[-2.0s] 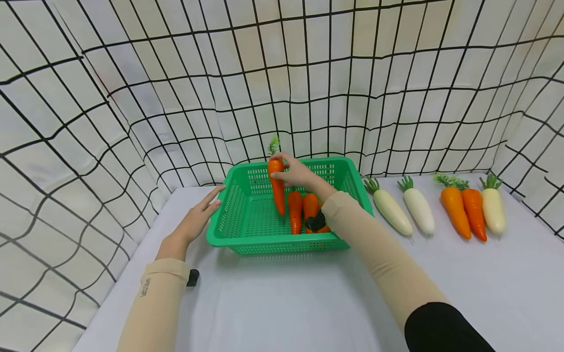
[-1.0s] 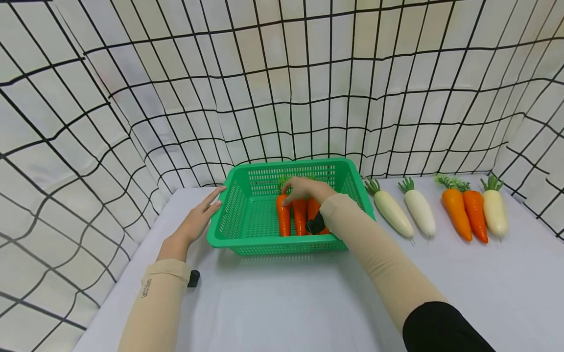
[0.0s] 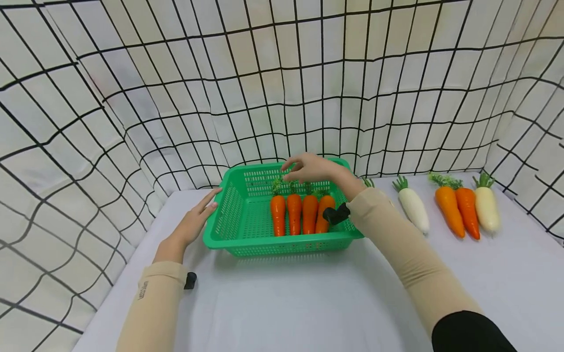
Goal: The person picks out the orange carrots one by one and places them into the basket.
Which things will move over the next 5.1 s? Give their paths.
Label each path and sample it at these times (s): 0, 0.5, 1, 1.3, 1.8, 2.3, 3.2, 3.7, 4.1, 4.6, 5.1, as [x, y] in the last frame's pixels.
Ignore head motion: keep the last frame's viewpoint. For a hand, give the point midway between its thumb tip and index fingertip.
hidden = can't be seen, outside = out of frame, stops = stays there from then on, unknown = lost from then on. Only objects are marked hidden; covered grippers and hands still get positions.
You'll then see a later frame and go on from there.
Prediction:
light orange carrot: [449, 209] [449, 209] [449, 209] [449, 209] [449, 209] [446, 211] [440, 210] [439, 192] [424, 172] [378, 160] [331, 166]
right hand: [273, 176] [306, 167] [362, 161] [391, 170] [422, 181] [434, 189] [423, 191] [421, 172] [407, 149] [363, 139] [314, 146]

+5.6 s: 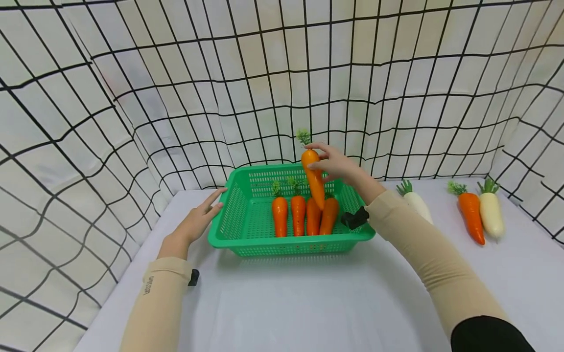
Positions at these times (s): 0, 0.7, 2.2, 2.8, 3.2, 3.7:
light orange carrot: [314, 176] [293, 188] [285, 217] stops
right hand: [296, 156] [277, 170] [279, 202] [279, 196] [299, 183] [346, 171]

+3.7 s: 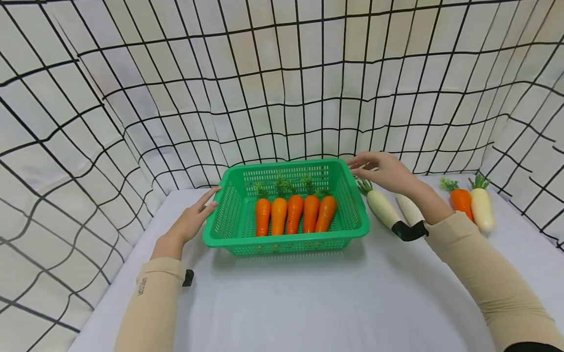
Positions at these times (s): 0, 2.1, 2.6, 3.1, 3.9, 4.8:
dark orange carrot: [462, 204] hidden hidden [433, 184] [382, 173] [331, 156]

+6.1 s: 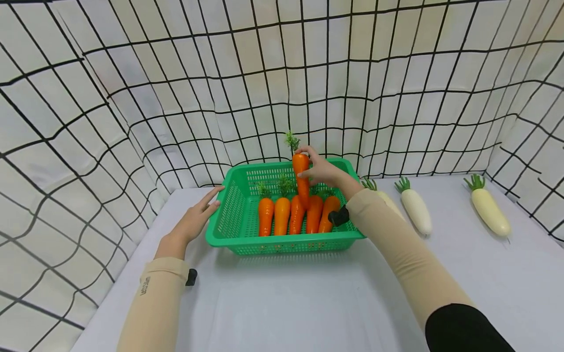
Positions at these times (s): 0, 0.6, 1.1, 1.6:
dark orange carrot: [302, 178] [302, 190] [304, 199] [305, 206]
right hand: [286, 163] [287, 175] [290, 185] [293, 191]

